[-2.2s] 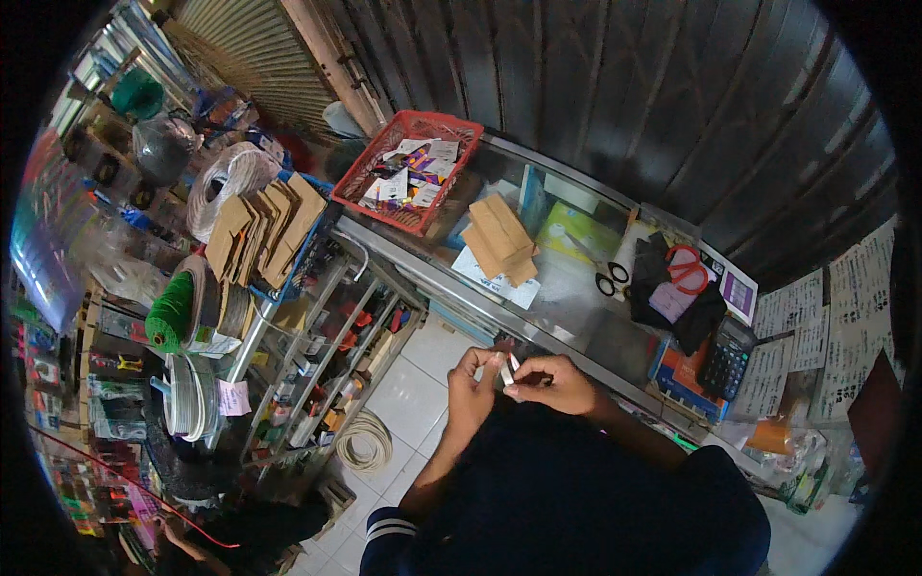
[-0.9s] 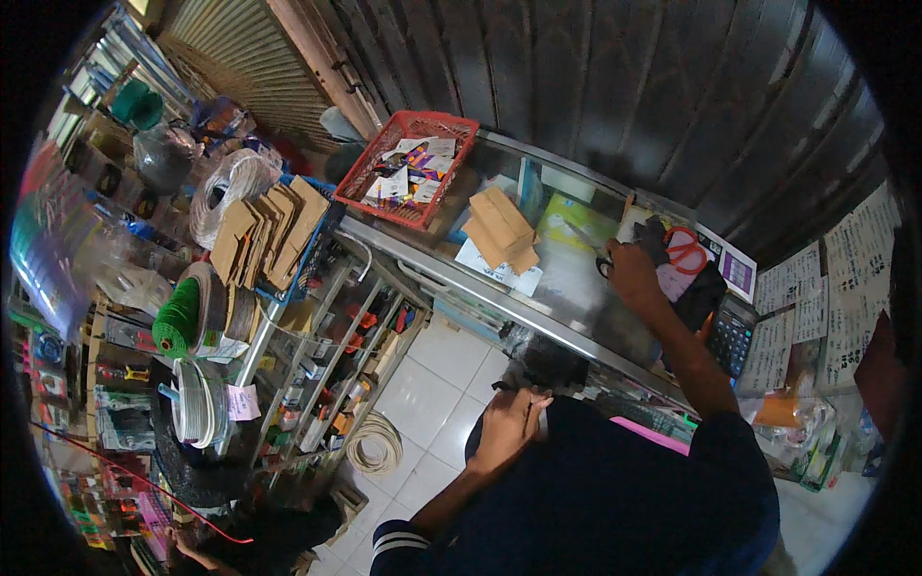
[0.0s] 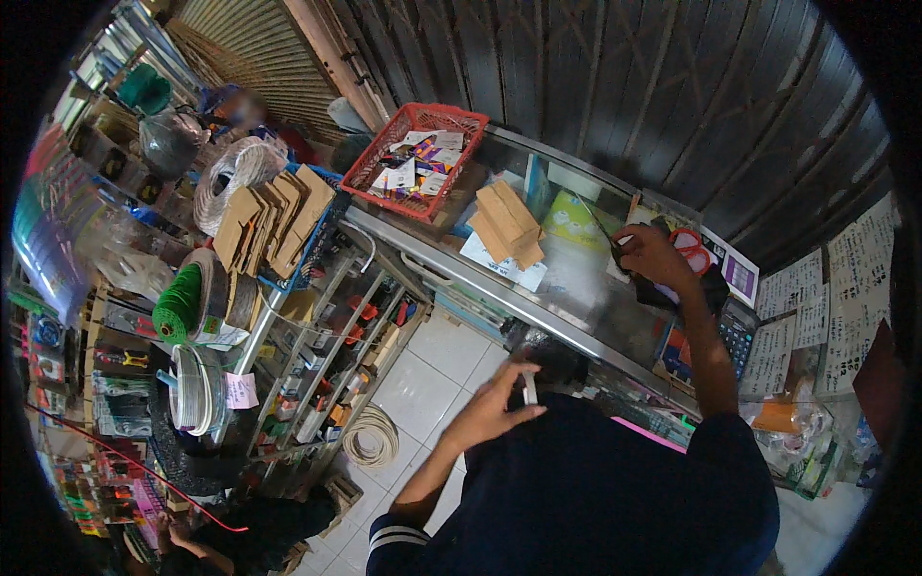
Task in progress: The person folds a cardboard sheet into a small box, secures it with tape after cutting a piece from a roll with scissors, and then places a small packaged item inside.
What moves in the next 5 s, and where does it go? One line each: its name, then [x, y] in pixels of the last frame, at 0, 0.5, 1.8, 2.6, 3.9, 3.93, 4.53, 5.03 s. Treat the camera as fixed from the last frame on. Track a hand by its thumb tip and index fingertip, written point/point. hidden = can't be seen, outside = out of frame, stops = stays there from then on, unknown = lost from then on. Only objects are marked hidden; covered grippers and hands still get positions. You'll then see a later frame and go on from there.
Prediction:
roll of clear tape: [529, 387] [461, 242] [478, 288] [471, 289] [568, 281] [574, 279] hidden hidden
black-handled scissors: [612, 243] [563, 229] [532, 263] [605, 237] [628, 256] stops
cut strip of clear tape: hidden hidden hidden [440, 239] [507, 266] [506, 266] [514, 260] [513, 270]
left hand: [542, 411]/[536, 367] [475, 267]/[460, 205] [492, 318]/[492, 251] [496, 329]/[424, 223] [524, 319]/[490, 265] [504, 310]/[492, 264] [425, 296]/[509, 264] [447, 319]/[510, 277]
right hand: [622, 266]/[612, 240] [575, 261]/[555, 213] [553, 293]/[521, 256] [612, 257]/[617, 239] [562, 314]/[562, 300] [566, 312]/[567, 299] [538, 277]/[534, 245] [521, 288]/[521, 252]

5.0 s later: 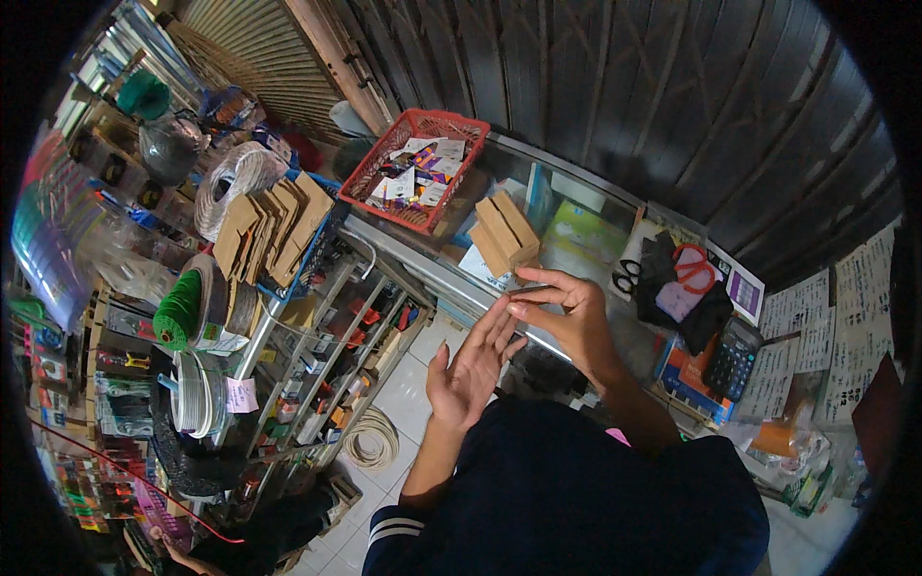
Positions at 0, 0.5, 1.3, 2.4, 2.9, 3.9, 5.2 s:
cut strip of clear tape: [509, 292] [516, 273] [485, 196] [487, 192] [486, 202] hidden hidden
left hand: [439, 343]/[506, 298] [503, 306]/[472, 264] [531, 273]/[513, 228] [522, 273]/[512, 238] [521, 274]/[512, 239] [521, 272]/[508, 239] [495, 233]/[490, 212]
right hand: [517, 311]/[518, 273] [528, 271]/[538, 243] [498, 204]/[478, 178] [496, 197]/[480, 177] [503, 208]/[479, 191] [501, 227]/[479, 184] [515, 242]/[525, 189]

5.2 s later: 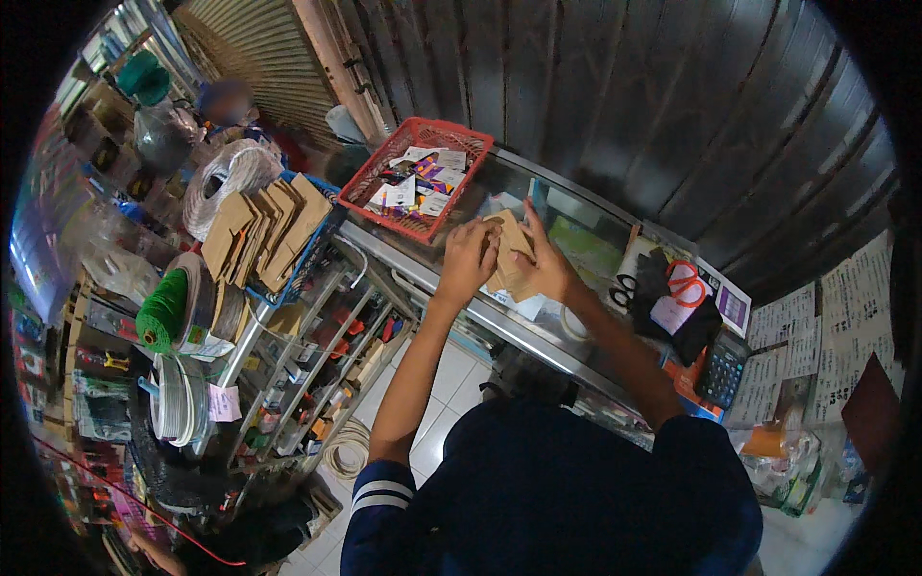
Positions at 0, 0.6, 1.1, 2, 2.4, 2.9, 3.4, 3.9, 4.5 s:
left hand: [495, 245]/[492, 223] [495, 240]/[495, 215] [496, 242]/[494, 216] [515, 253]/[494, 215] stops
right hand: [516, 254]/[528, 202] [515, 259]/[529, 213] [519, 260]/[537, 220] [546, 248]/[555, 223] [567, 275]/[559, 261] [554, 282]/[540, 266] [563, 280]/[541, 270] [558, 285]/[540, 269] [543, 272]/[539, 261]

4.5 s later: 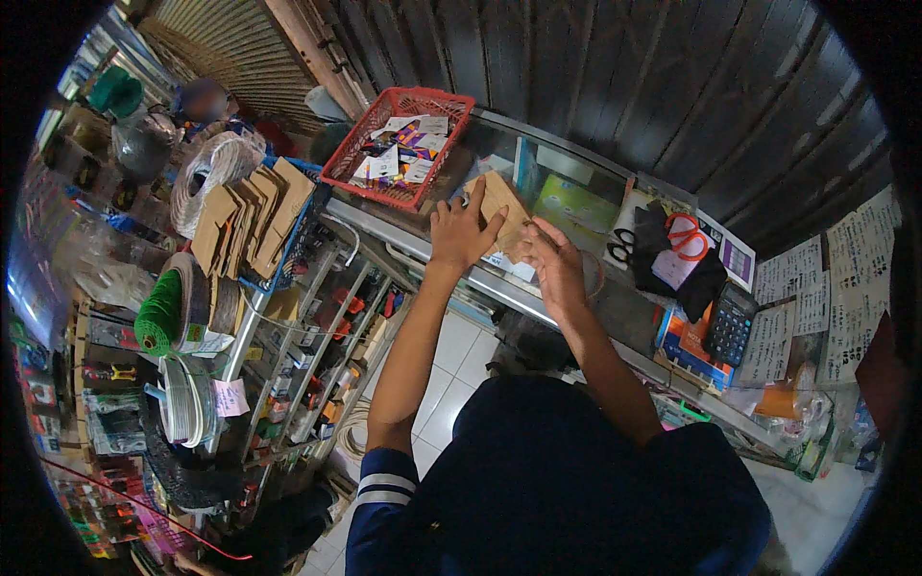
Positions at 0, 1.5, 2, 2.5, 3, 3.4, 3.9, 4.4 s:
left hand: [505, 216]/[479, 178] [502, 210]/[497, 210] [505, 208]/[500, 208] [499, 204]/[499, 210] [495, 205]/[499, 197] [491, 216]/[491, 191] [500, 214]/[489, 188] [508, 216]/[479, 174]
right hand: [535, 231]/[531, 220] [518, 222]/[518, 206] [522, 217]/[521, 213] [513, 219]/[509, 221] [518, 220]/[512, 219] [517, 232]/[510, 234] [522, 229]/[509, 231] [523, 228]/[512, 233]

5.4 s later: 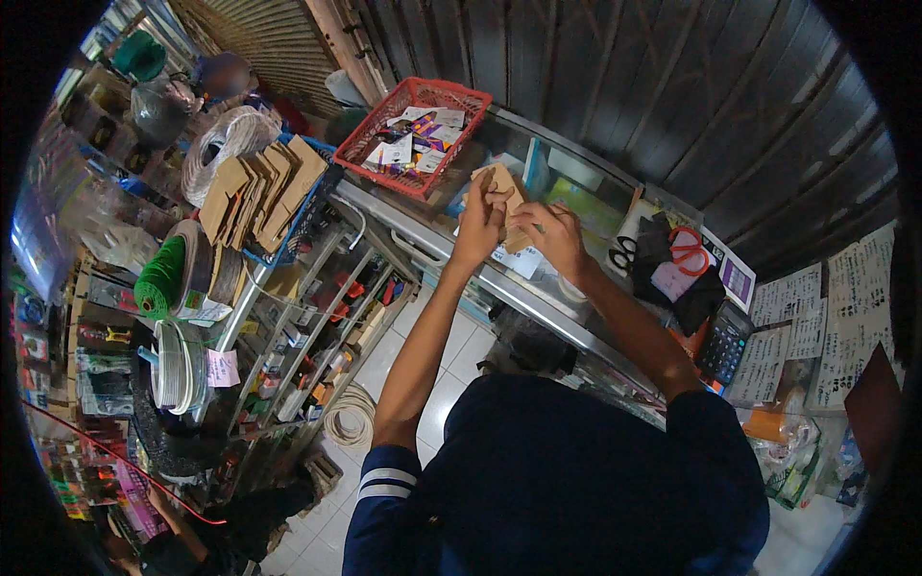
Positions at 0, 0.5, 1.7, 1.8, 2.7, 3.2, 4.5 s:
left hand: [504, 203]/[487, 170] [503, 207]/[491, 174] [500, 209]/[492, 177] [491, 195]/[485, 167] [493, 164]/[485, 172] [473, 163]/[472, 167] [496, 206]/[471, 170]
right hand: [518, 225]/[514, 204] [520, 223]/[520, 196] [521, 248]/[510, 211] [523, 247]/[513, 212] [520, 227]/[523, 220] [543, 211]/[540, 216] [497, 196]/[493, 174]

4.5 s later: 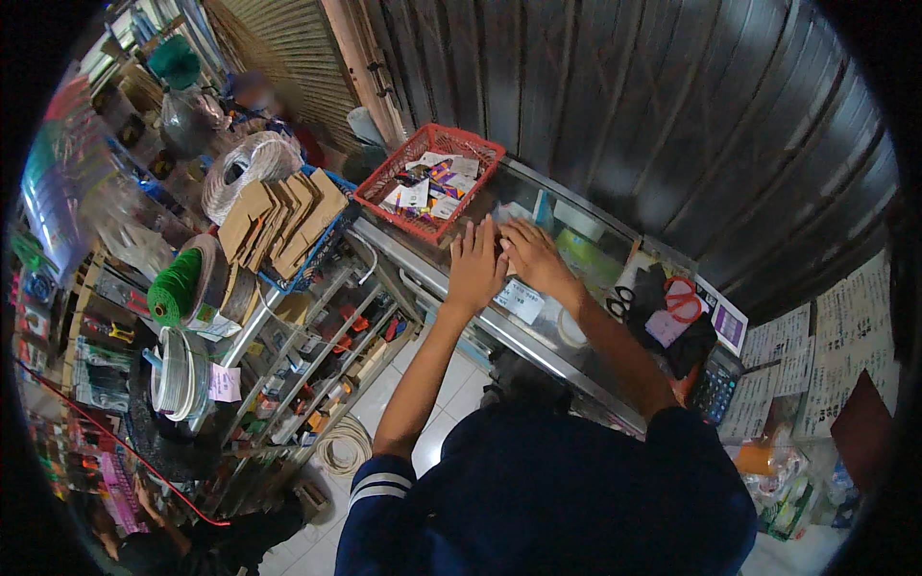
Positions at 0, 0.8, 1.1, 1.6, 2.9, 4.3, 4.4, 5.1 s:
small purple packaged item: hidden hidden hidden [453, 177] [505, 218] [499, 248] stops
left hand: [506, 254]/[486, 218] [478, 210]/[459, 178] [450, 198]/[455, 177] [446, 175]/[442, 165] [428, 281]/[432, 291] [448, 297]/[457, 302] [443, 295]/[455, 302] [486, 266]/[459, 245]
right hand: [508, 245]/[506, 224] [517, 229]/[515, 210] [515, 229]/[509, 216] [533, 247]/[528, 234] [519, 234]/[520, 220] [523, 250]/[516, 236] [523, 247]/[518, 234] [534, 239]/[555, 213]

